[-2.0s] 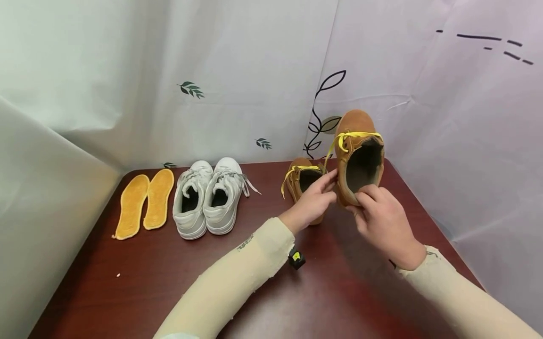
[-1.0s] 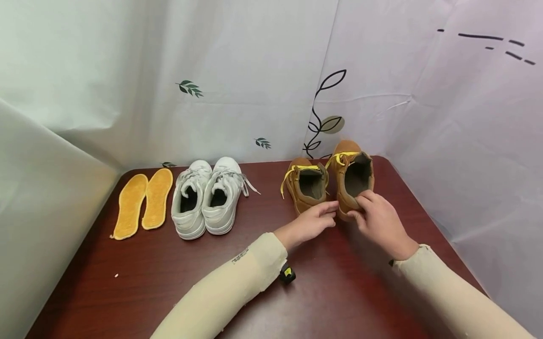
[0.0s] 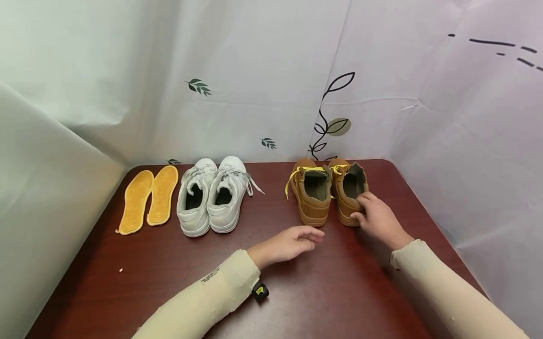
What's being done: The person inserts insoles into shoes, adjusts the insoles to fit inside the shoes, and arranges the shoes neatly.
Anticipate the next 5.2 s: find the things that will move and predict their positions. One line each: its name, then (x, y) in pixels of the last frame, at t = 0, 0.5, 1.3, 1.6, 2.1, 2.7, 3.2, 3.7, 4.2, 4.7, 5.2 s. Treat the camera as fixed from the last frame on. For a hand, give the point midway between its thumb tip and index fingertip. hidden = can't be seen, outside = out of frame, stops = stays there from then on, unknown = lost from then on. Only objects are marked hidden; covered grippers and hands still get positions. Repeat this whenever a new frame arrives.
left hand: (317, 243) (298, 241) (264, 229) (254, 231) (243, 234) (232, 241) (230, 243) (224, 255) (223, 250) (216, 240) (215, 233)
right hand: (352, 212) (351, 208) (308, 224) (284, 234) (273, 239) (257, 234) (234, 223) (216, 215) (213, 219) (217, 223) (223, 228)

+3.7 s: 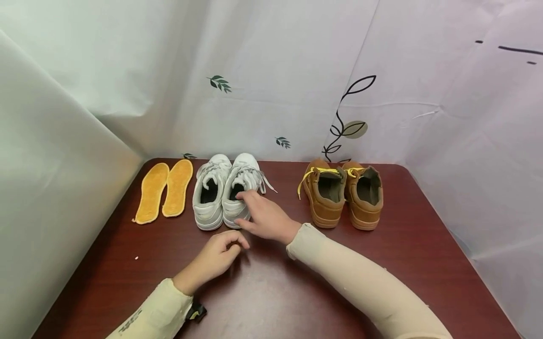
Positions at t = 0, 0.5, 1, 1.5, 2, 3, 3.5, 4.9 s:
white sneaker: (241, 189) (241, 189) (243, 189) (248, 189) (256, 195) (268, 206) (277, 221) (278, 232)
left hand: (238, 250) (236, 246) (230, 236) (230, 229) (230, 219) (247, 203) (258, 220) (264, 225)
right hand: (231, 211) (227, 214) (231, 219) (237, 224) (248, 233) (267, 260) (277, 282) (274, 268)

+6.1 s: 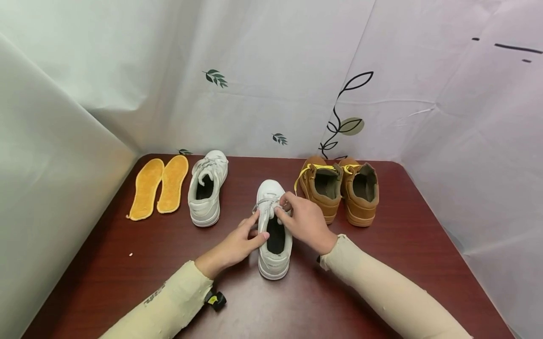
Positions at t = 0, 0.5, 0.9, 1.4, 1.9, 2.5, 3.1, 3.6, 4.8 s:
yellow insole: (172, 184) (172, 184) (172, 184) (172, 184) (172, 184) (172, 184) (173, 184) (173, 189) (175, 198)
left hand: (259, 224) (260, 223) (258, 224) (259, 223) (245, 219) (177, 179) (172, 202) (172, 210) (173, 193)

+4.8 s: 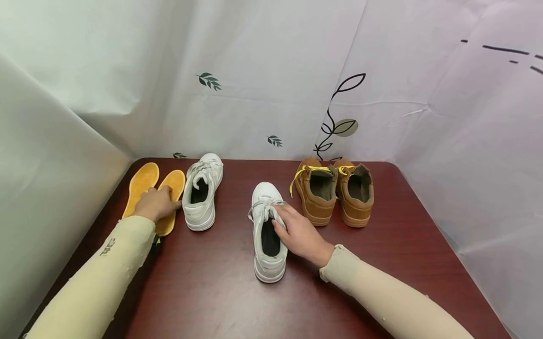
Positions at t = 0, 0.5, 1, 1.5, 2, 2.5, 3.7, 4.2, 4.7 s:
yellow insole: (170, 202) (168, 203) (166, 209) (161, 210) (175, 211) (220, 239) (260, 256) (265, 253) (267, 251)
left hand: (168, 197) (166, 198) (161, 208) (155, 210) (168, 210) (217, 234) (251, 257) (257, 252) (255, 249)

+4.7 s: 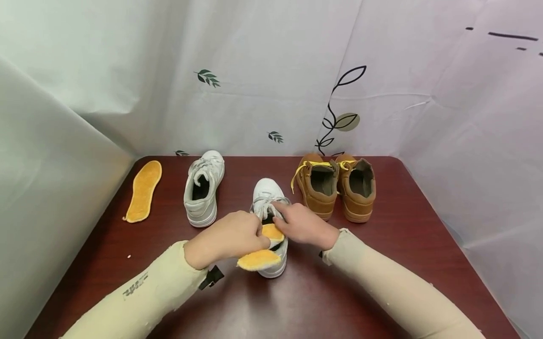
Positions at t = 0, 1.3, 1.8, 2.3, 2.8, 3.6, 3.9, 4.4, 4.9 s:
yellow insole: (265, 247) (270, 256) (272, 258) (273, 241) (270, 254) (270, 248) (271, 250) (269, 248) (274, 241)
left hand: (253, 245) (260, 248) (262, 246) (264, 235) (271, 246) (269, 240) (278, 246) (271, 245) (280, 244)

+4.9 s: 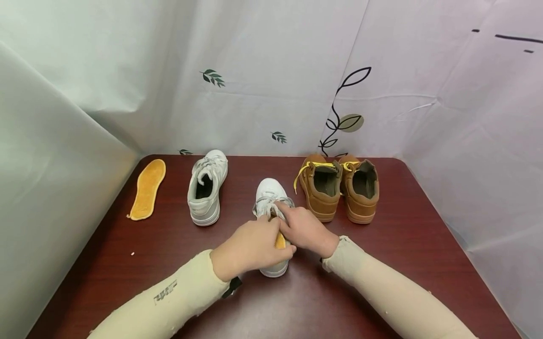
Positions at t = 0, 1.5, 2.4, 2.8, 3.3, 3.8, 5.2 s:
yellow insole: (277, 241) (277, 234) (273, 230) stops
left hand: (282, 244) (276, 246) (274, 247) (267, 253) (269, 253) (268, 255) (252, 219)
right hand: (271, 213) (271, 212) (271, 212) (271, 212) (271, 212) (271, 213) (263, 265)

